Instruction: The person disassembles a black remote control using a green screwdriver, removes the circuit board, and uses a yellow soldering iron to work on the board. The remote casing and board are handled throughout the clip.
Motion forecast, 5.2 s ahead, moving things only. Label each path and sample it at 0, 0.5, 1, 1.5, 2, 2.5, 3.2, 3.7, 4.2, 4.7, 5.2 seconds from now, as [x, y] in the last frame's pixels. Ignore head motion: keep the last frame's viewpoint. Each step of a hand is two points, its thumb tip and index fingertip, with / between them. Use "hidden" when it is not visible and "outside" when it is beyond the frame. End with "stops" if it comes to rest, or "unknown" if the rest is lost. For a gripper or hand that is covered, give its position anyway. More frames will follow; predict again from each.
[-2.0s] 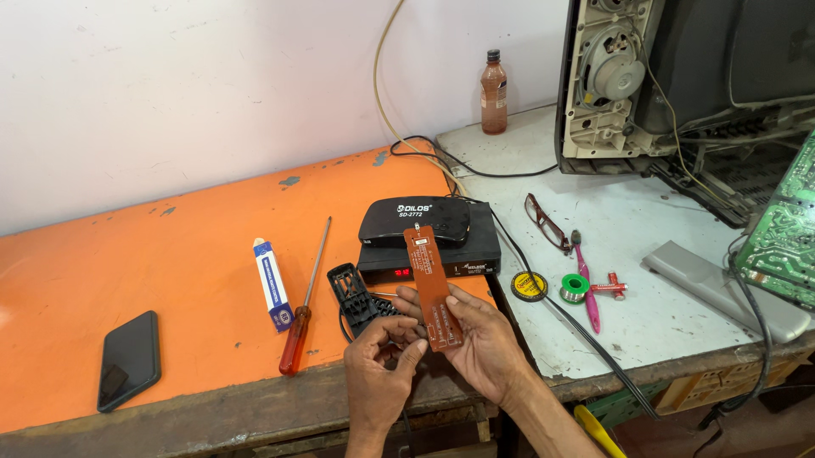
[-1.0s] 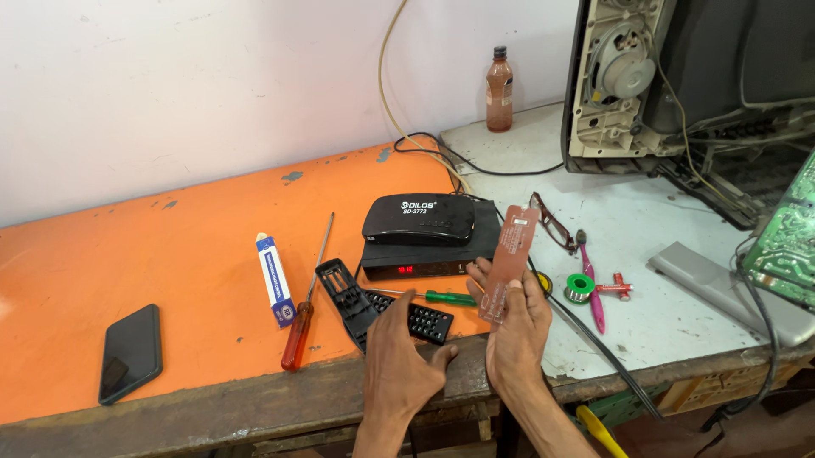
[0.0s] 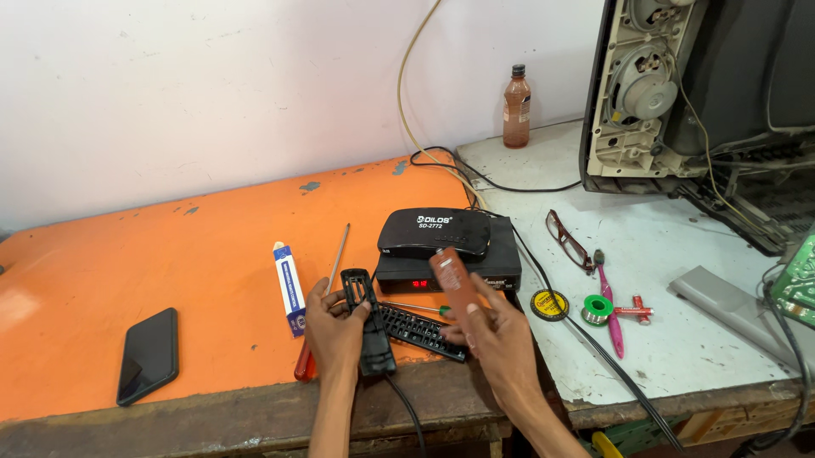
remote circuit board, brown and green: [461, 299] [421, 320] [448, 351] stops
black remote back casing: [367, 321] [371, 344] [371, 355] [374, 357] [371, 356] [375, 355] [378, 352] [373, 349] [377, 348] [371, 335] [371, 335]
small metal battery spring: hidden hidden hidden hidden hidden hidden hidden hidden [493, 311] [461, 339] [461, 345]
left hand: [367, 306]/[326, 280] [380, 330]/[345, 285] [383, 330]/[350, 282] [386, 330]/[353, 282] [384, 329]/[352, 283] [386, 330]/[360, 285] [387, 330]/[356, 284] [382, 327]/[352, 286] [367, 319]/[342, 296] [450, 354]/[451, 336] [458, 354]/[460, 345]
right hand: [470, 309]/[476, 279] [441, 320]/[442, 302] [375, 296]/[374, 285] [378, 291]/[386, 287] [377, 295]/[383, 289] [380, 296]/[386, 289] [374, 291]/[377, 279] [369, 299]/[381, 295] [496, 301]/[493, 301] [474, 337]/[467, 336] [468, 349]/[472, 320]

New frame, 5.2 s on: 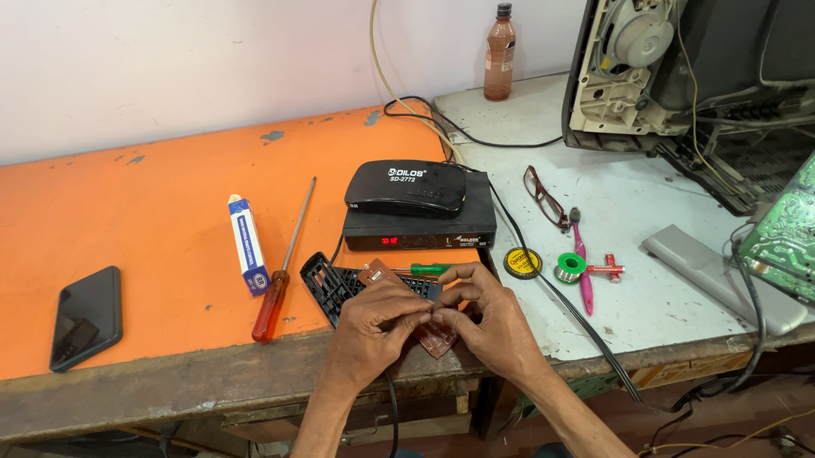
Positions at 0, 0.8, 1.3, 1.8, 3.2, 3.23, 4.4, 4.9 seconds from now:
left hand: [428, 318]/[431, 309] [429, 319]/[427, 314] [423, 318]/[423, 310] [432, 305]/[431, 307] [435, 311]/[438, 300] [435, 311]/[438, 301] [433, 314]/[439, 310] [379, 299]/[390, 280]
right hand: [439, 313]/[444, 284] [441, 312]/[450, 282] [440, 317]/[436, 307] [450, 303]/[442, 298] [452, 309]/[443, 292] [452, 309]/[442, 292] [443, 319]/[439, 305] [461, 302]/[457, 308]

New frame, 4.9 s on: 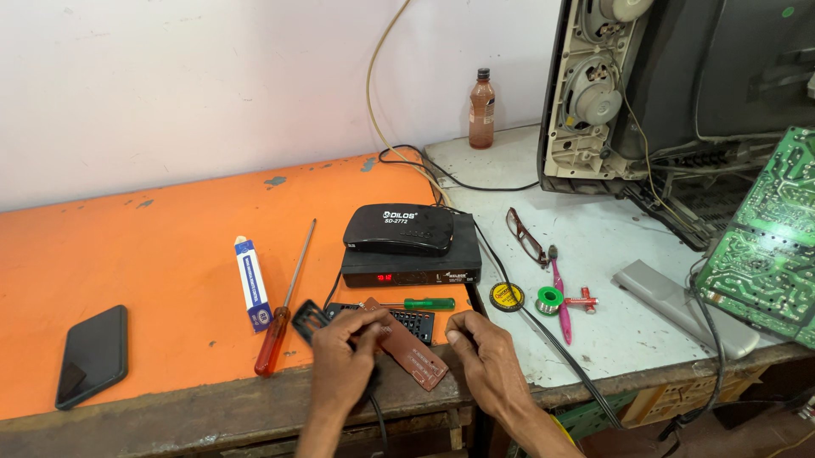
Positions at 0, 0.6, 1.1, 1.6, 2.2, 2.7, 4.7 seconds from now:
remote circuit board, brown and green: [404, 345] [405, 343] [383, 330] [386, 330] [396, 320] [410, 330] hidden
left hand: [376, 331]/[387, 313] [362, 325]/[375, 309] [360, 322]/[371, 308] [360, 322]/[371, 308] [350, 325]/[359, 305] [410, 340]/[421, 302] outside/[171, 415]
right hand: [453, 332]/[450, 339] [428, 335]/[432, 340] [396, 373]/[391, 372] [397, 363]/[391, 360] [426, 358]/[427, 344] [457, 356]/[437, 358] [635, 194]/[652, 178]

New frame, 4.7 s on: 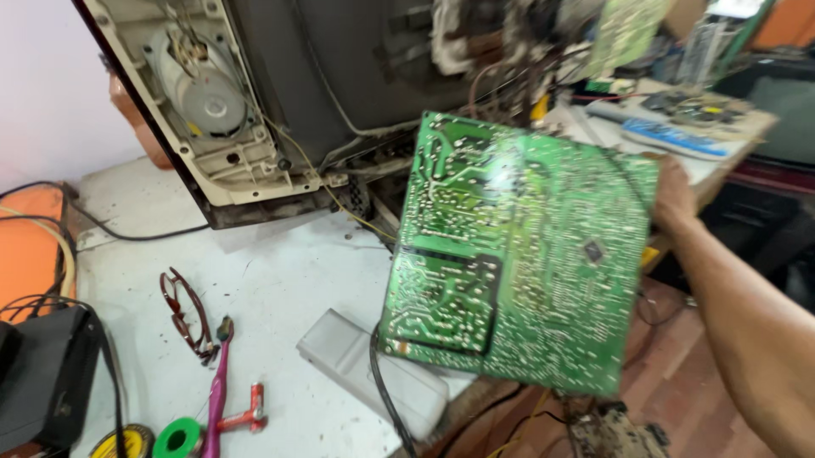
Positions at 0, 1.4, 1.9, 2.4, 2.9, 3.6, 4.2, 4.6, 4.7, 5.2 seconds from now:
remote circuit board, brown and green: hidden [364, 338] [370, 334] [368, 314] [390, 302] stops
yellow soldering iron: [541, 432] [541, 432] [541, 432] [541, 432] [541, 432] outside outside [644, 454] [660, 452] [544, 371]
round open tin of flux: hidden [408, 342] [426, 333] stops
left hand: [143, 455]/[139, 401] [330, 342]/[342, 301] [326, 334]/[335, 302] [379, 328]/[382, 310] [390, 314]/[397, 302] [388, 313]/[396, 300] [386, 310]/[393, 297] stops
right hand: [622, 181]/[640, 166] [405, 356]/[424, 307] [388, 382]/[400, 352] [399, 378]/[418, 345] [496, 425]/[502, 410] [564, 430]/[571, 421] [665, 449]/[662, 439] [667, 419]/[662, 412] [662, 404]/[655, 398] [533, 355]/[534, 351]

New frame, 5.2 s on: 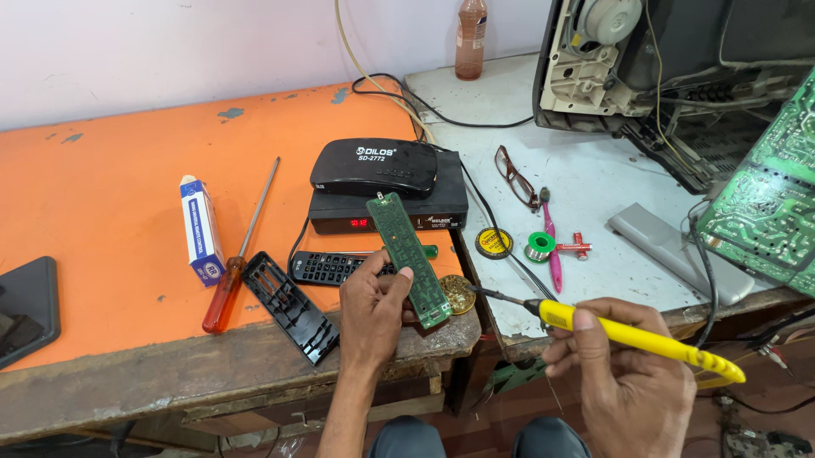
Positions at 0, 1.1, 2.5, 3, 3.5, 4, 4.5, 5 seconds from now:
yellow soldering iron: [605, 328] [582, 396] [538, 408] stops
left hand: [408, 269]/[415, 253] [404, 269]/[410, 267] [402, 269]/[407, 268] [400, 271]/[404, 270] [400, 273]/[404, 278] stops
right hand: [584, 313]/[581, 309] [585, 376]/[585, 368] [526, 392]/[531, 382] [528, 395]/[536, 381] [523, 393]/[528, 381] [522, 394]/[528, 383] [524, 393]/[530, 382] [527, 390]/[532, 380]

